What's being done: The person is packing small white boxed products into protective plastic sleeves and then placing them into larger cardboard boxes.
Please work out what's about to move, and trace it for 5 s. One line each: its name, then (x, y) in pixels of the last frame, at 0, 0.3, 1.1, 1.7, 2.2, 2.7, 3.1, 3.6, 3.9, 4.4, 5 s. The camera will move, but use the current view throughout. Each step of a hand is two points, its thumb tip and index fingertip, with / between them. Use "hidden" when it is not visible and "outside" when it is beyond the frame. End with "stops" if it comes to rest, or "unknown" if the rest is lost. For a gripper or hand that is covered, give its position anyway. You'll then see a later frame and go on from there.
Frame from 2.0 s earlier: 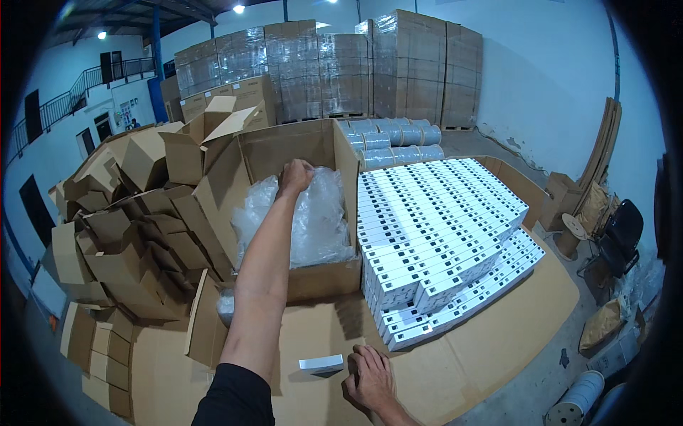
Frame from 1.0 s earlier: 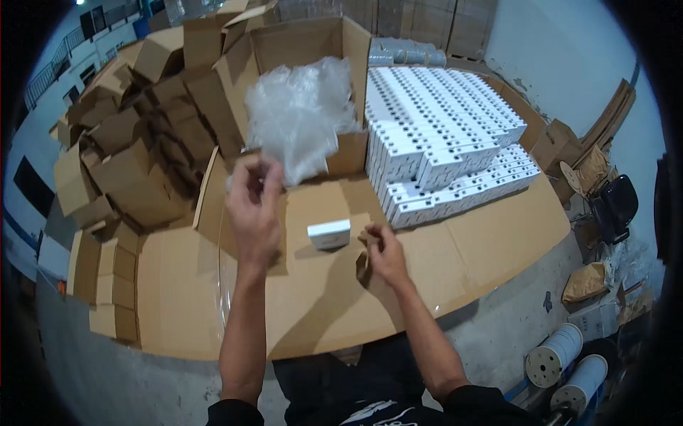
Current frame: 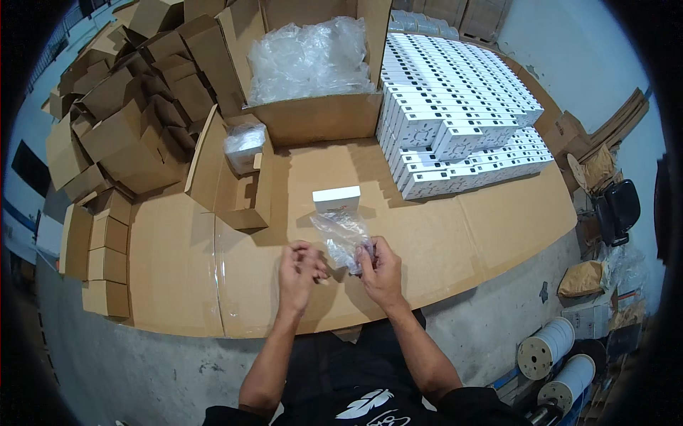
clear plastic sleeve: (343, 239) (344, 244) (342, 263) (339, 253) (342, 262) (334, 264) (324, 258) (327, 264) (330, 259) (331, 260) (332, 264)
left hand: (311, 249)/(308, 245) (331, 260)/(322, 250) (336, 268)/(330, 252) (312, 255)/(305, 254) (321, 255)/(313, 254) (306, 241)/(310, 257) (297, 239)/(300, 244) (294, 239)/(291, 239) (321, 257)/(312, 241) (337, 268)/(328, 257) (334, 265)/(325, 252)
right hand: (360, 248)/(360, 249) (363, 246)/(363, 246) (351, 261)/(350, 239) (364, 234)/(366, 240) (356, 254)/(357, 254) (371, 225)/(365, 222) (344, 245)/(345, 249) (352, 240)/(347, 250) (358, 238)/(352, 248) (349, 239)/(349, 227) (337, 253)/(338, 242)

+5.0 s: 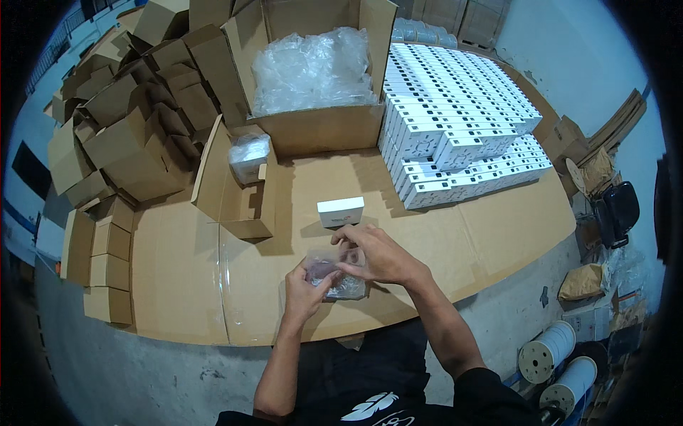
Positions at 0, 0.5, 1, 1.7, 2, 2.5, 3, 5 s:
small white product box: (340, 212) (340, 212) (340, 212) (349, 199) (347, 215) (351, 223) (341, 238) (335, 233)
clear plastic sleeve: (336, 274) (339, 268) (335, 260) (337, 263) (336, 263) (338, 266) (340, 265) (336, 231)
left hand: (337, 274)/(329, 261) (347, 288)/(330, 263) (343, 279)/(326, 258) (343, 279)/(328, 258) (341, 277)/(326, 257) (341, 277)/(325, 263) (328, 258)/(322, 251) (316, 230)/(314, 220)
right hand: (341, 263)/(342, 252) (343, 262)/(334, 250) (367, 214)/(361, 190) (373, 208)/(380, 204) (372, 213)/(379, 207) (374, 215)/(380, 209) (361, 223)/(365, 219) (349, 232)/(346, 216)

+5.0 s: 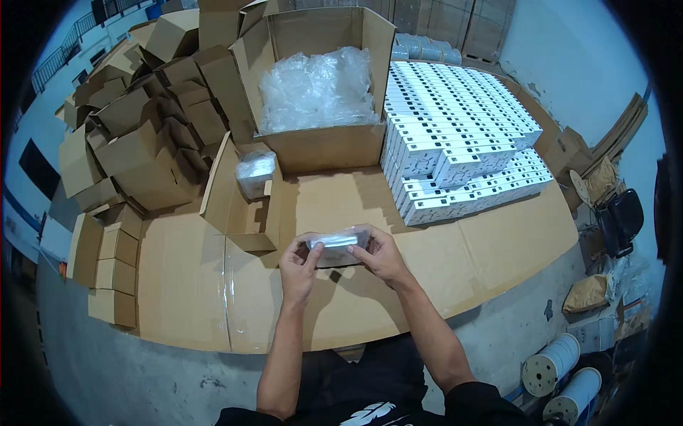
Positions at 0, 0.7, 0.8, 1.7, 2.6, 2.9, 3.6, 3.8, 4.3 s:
small white product box: (336, 247) (337, 255) (337, 254) (336, 252) (314, 197) (251, 183) (253, 187) stops
clear plastic sleeve: (337, 246) (337, 252) (336, 252) (336, 255) (314, 199) (251, 184) (253, 188) stops
left hand: (318, 245)/(316, 234) (315, 245)/(310, 250) (314, 244)/(308, 250) (328, 256)/(323, 245) (329, 291)/(310, 265) stops
right hand: (349, 247)/(347, 231) (352, 243)/(360, 243) (354, 239)/(356, 234) (355, 253)/(349, 238) (339, 208)/(338, 195) (281, 181)/(277, 167) (271, 181)/(268, 172) (273, 182)/(271, 173) (274, 186)/(271, 180)

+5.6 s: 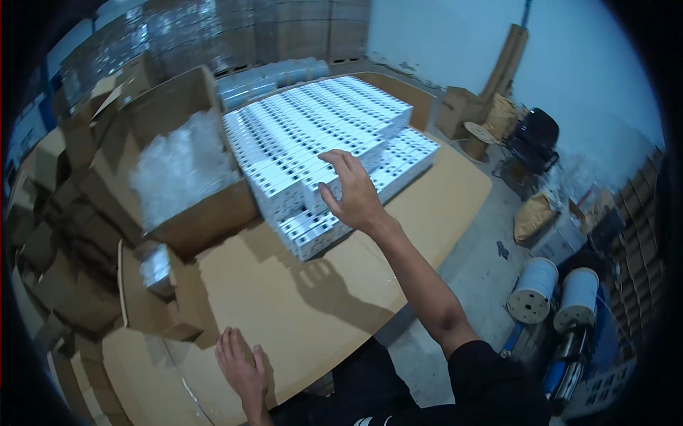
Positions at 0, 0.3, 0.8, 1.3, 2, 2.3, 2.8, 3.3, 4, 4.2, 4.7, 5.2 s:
small white product box: hidden (376, 151) (373, 152) (384, 167) (262, 278) (237, 278) (247, 284) (246, 285) (241, 287) stops
right hand: (325, 186)/(324, 159) (380, 164)/(379, 141) (381, 165)/(375, 146) (393, 175)/(388, 160) (277, 282)/(263, 269) (263, 285)/(256, 278) (269, 284)/(272, 273) (273, 285)/(272, 271) (284, 294)/(275, 277) (284, 294)/(276, 276) (281, 292)/(277, 281) (279, 294)/(275, 282)

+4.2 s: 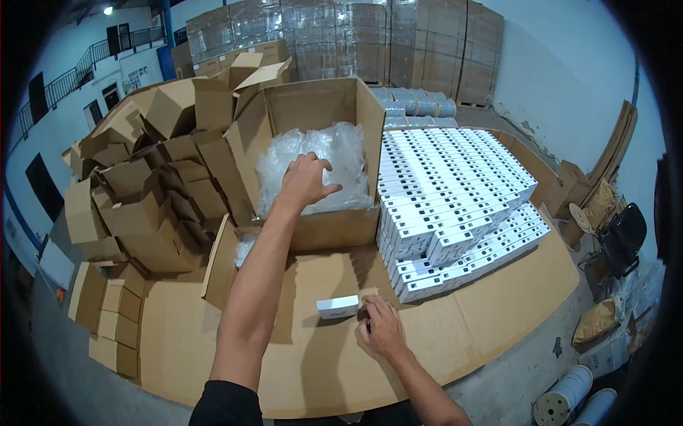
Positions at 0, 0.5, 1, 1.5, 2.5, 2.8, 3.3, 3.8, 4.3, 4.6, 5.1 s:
clear plastic sleeve: hidden hidden (341, 95) (335, 269) (333, 358) (340, 361) (338, 360) (340, 353) (338, 363) stops
left hand: (333, 181)/(323, 166) (352, 158)/(353, 140) (328, 82)/(326, 81) (294, 261)/(294, 259) (308, 336)/(310, 340) (310, 337)/(315, 344) (304, 334)/(309, 331) (321, 345)/(324, 345) (308, 338)/(312, 336) (340, 362)/(327, 343) (344, 368)/(333, 352)
right hand: (364, 323)/(364, 304) (362, 320)/(364, 309) (360, 321)/(361, 310) (372, 314)/(371, 303) (353, 346)/(357, 355) (354, 338)/(355, 344) (359, 348)/(350, 341) (350, 346)/(350, 356) (361, 333)/(354, 345) (361, 332)/(355, 340) (351, 343)/(347, 331)

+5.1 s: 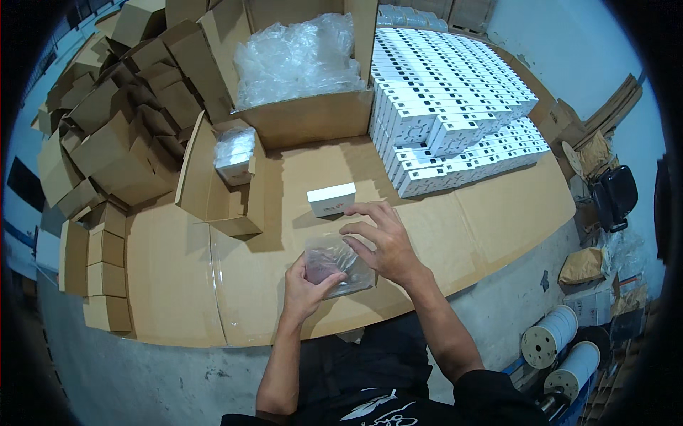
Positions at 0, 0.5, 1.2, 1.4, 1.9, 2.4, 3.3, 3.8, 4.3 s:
small white product box: (332, 199) (332, 199) (332, 199) (332, 199) (332, 199) (330, 201) (340, 196) (340, 220) (339, 237)
clear plastic sleeve: (338, 264) (336, 266) (338, 263) (339, 265) (337, 252) (332, 250) (328, 252) (330, 256) (338, 265)
left hand: (344, 275)/(330, 257) (339, 271)/(328, 253) (350, 283)/(324, 252) (353, 285)/(328, 250) (347, 280)/(328, 253) (341, 274)/(322, 250) (339, 272)/(317, 247) (339, 268)/(317, 249) (318, 240)/(322, 238)
right hand: (351, 242)/(347, 227) (352, 254)/(351, 248) (344, 268)/(336, 250) (346, 276)/(327, 259) (358, 204)/(341, 183) (354, 206)/(345, 179) (365, 198)/(372, 187) (361, 210)/(365, 200) (359, 217)/(361, 211)

